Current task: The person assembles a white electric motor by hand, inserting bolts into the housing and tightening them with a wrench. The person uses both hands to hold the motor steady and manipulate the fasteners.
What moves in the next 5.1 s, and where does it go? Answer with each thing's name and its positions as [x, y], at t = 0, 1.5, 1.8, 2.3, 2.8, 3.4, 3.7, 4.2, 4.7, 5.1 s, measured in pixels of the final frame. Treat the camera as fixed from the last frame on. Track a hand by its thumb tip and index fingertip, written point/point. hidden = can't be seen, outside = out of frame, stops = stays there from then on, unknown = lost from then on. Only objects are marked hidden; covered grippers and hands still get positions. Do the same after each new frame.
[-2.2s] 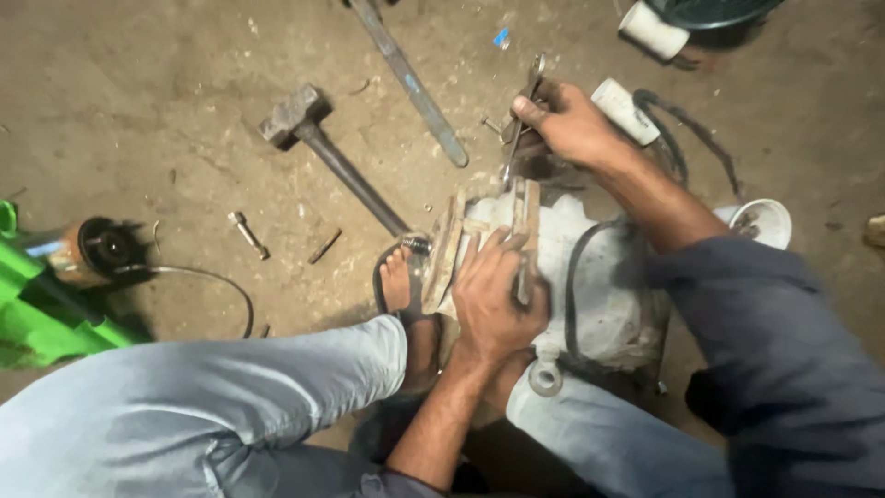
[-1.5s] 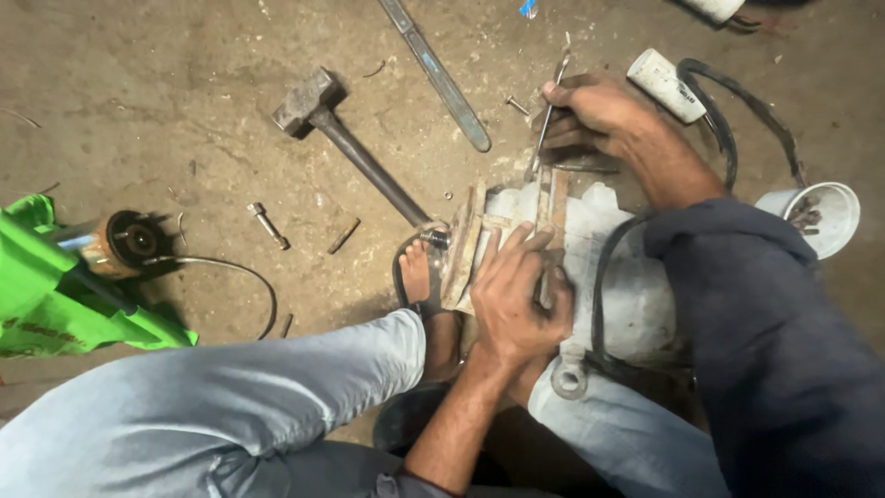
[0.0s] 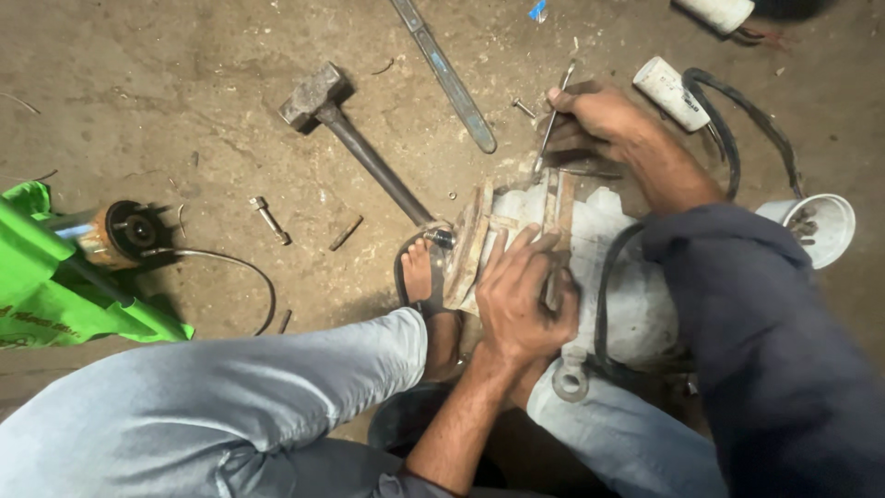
slim steel spanner: [553, 118] [572, 109] [545, 123] [537, 204] [563, 110] [527, 150] [554, 176] [582, 106] [552, 108] [542, 205]
left hand: [558, 276]/[561, 259] [558, 273]/[561, 258] [555, 277]/[555, 262] [562, 271]/[559, 252] [556, 277]/[555, 257] [555, 276]/[556, 252] [561, 276]/[560, 249] [566, 259]/[564, 235] [562, 265]/[562, 240] [564, 268]/[562, 247]
right hand: [552, 92]/[548, 109] [579, 85]/[573, 96] [545, 96]/[541, 112] [546, 209]/[535, 181] [568, 82]/[565, 91] [532, 160]/[528, 144] [559, 187]/[549, 162] [583, 84]/[582, 84] [554, 89]/[557, 86] [551, 208]/[536, 176]

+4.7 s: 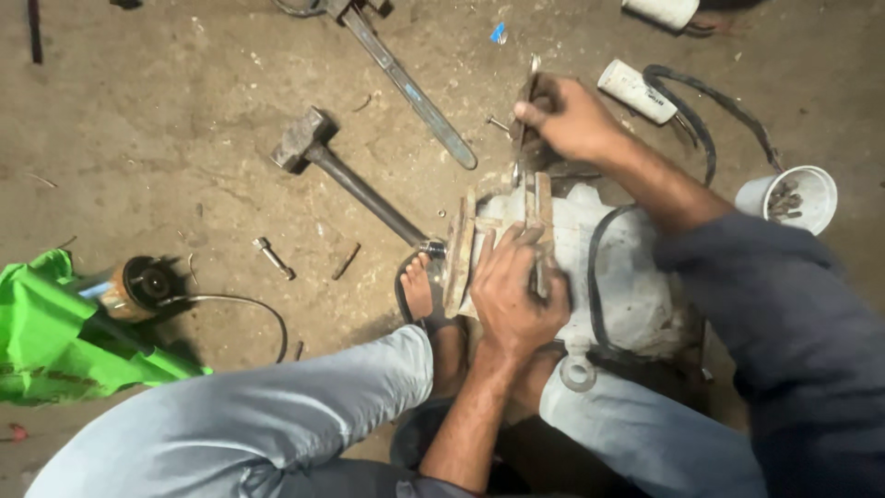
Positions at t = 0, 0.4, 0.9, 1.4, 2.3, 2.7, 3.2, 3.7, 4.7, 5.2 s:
slim steel spanner: [524, 122] [524, 213] [550, 113] [540, 122] [508, 138] [505, 178] [560, 93] [532, 119] [520, 199] [541, 114]
left hand: [548, 268]/[544, 243] [551, 270]/[545, 250] [545, 274]/[540, 258] [542, 276]/[540, 263] [537, 276]/[536, 256] [545, 277]/[538, 263] [541, 272]/[539, 250] [543, 274]/[539, 260] [549, 276]/[542, 245] [549, 278]/[542, 255]
right hand: [523, 104]/[526, 101] [533, 215]/[514, 187] [546, 87]/[543, 94] [544, 95]/[536, 104] [502, 112]/[501, 129] [511, 184]/[506, 171] [551, 62]/[549, 77] [532, 81]/[525, 98] [528, 205]/[514, 176] [540, 86]/[538, 105]

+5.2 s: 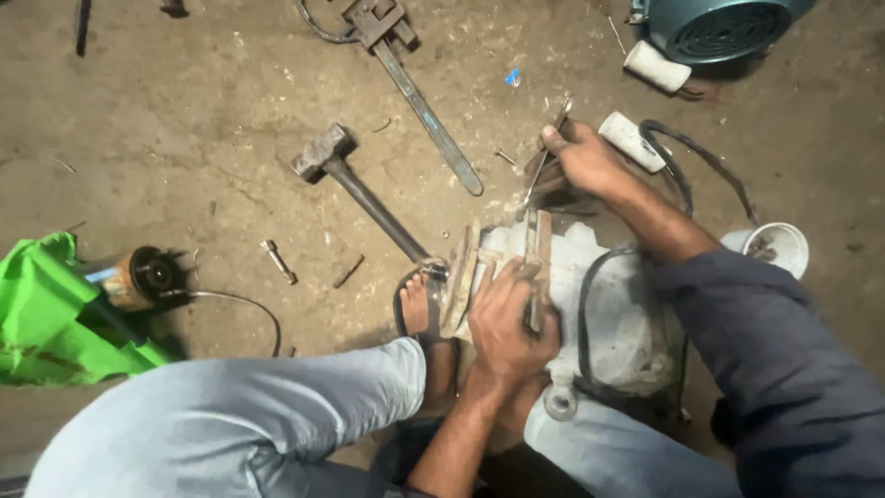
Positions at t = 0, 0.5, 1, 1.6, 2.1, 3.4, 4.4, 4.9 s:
slim steel spanner: [545, 155] [541, 162] [527, 183] [529, 174] [550, 157] [542, 178] [551, 159] [540, 189]
left hand: [544, 304]/[539, 282] [542, 305]/[538, 288] [541, 309]/[537, 293] [534, 287]/[524, 268] [544, 294]/[543, 277] [550, 290]/[547, 265] [544, 300]/[541, 281] [545, 306]/[541, 281]
right hand: [546, 130]/[542, 146] [542, 139]/[535, 153] [529, 161]/[521, 178] [528, 194]/[518, 177] [549, 156]/[547, 159] [538, 184]/[535, 177] [554, 136]/[556, 149] [540, 196]/[539, 186]

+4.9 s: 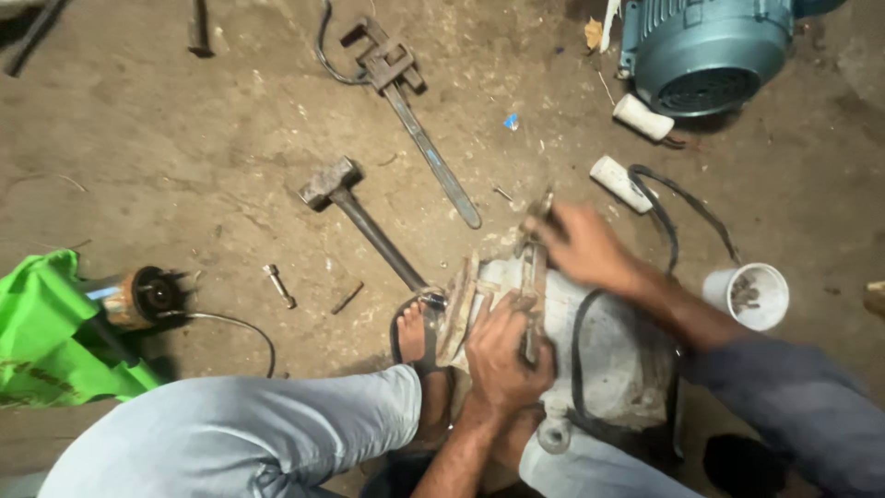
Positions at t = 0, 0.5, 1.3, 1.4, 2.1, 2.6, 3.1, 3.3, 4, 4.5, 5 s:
slim steel spanner: [534, 225] [549, 196] [525, 210] [528, 202] [550, 200] [534, 203] [542, 244] [555, 192] [533, 235] [549, 204] [527, 270]
left hand: [538, 337]/[534, 312] [538, 327]/[535, 307] [535, 329]/[533, 311] [535, 330]/[532, 311] [539, 328]/[534, 307] [540, 322]/[536, 302] [548, 309]/[543, 292] [547, 314]/[542, 296] [548, 309]/[541, 289] [544, 320]/[541, 298] [547, 320]/[540, 308]
right hand: [534, 233]/[534, 223] [552, 194]/[550, 195] [523, 187]/[523, 198] [522, 186]/[525, 192] [550, 188]/[551, 191] [528, 198]/[531, 197] [546, 247]/[536, 226] [557, 184]/[553, 188] [531, 233]/[531, 227] [550, 194]/[546, 201] [537, 274]/[520, 251]

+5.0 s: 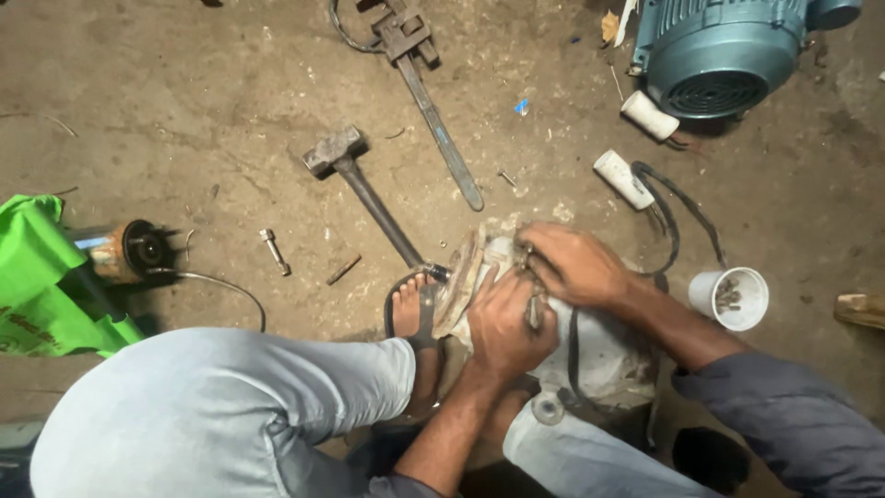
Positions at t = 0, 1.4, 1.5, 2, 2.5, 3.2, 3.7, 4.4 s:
slim steel spanner: [526, 255] [554, 189] [556, 192] [546, 188] [528, 183] [545, 186] [548, 185] [539, 194]
right hand: [534, 260]/[521, 236] [553, 186]/[555, 185] [559, 177]/[556, 182] [556, 168]/[546, 178] [523, 174]/[526, 178] [547, 182]/[544, 186] [545, 174]/[551, 174] [542, 204]/[545, 196]

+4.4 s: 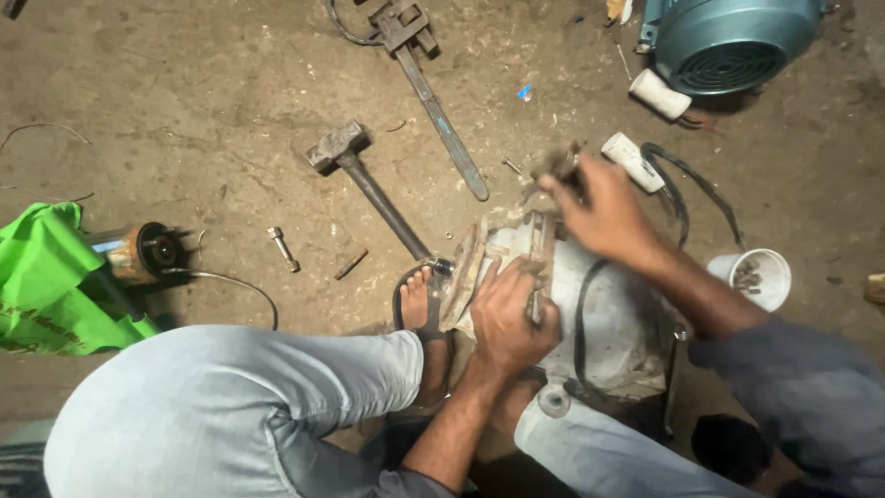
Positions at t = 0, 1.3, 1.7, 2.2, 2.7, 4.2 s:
slim steel spanner: [546, 180] [537, 238] [557, 181] [541, 200] [543, 187] [552, 171]
left hand: [544, 298]/[542, 275] [550, 278]/[546, 264] [545, 289]/[545, 265] [548, 291]/[543, 266] [541, 298]/[541, 278] [536, 301]/[538, 285]
right hand: [549, 190]/[552, 181] [541, 244]/[533, 214] [559, 163]/[560, 169] [534, 203]/[541, 193] [538, 197]/[540, 184] [555, 143]/[552, 154]

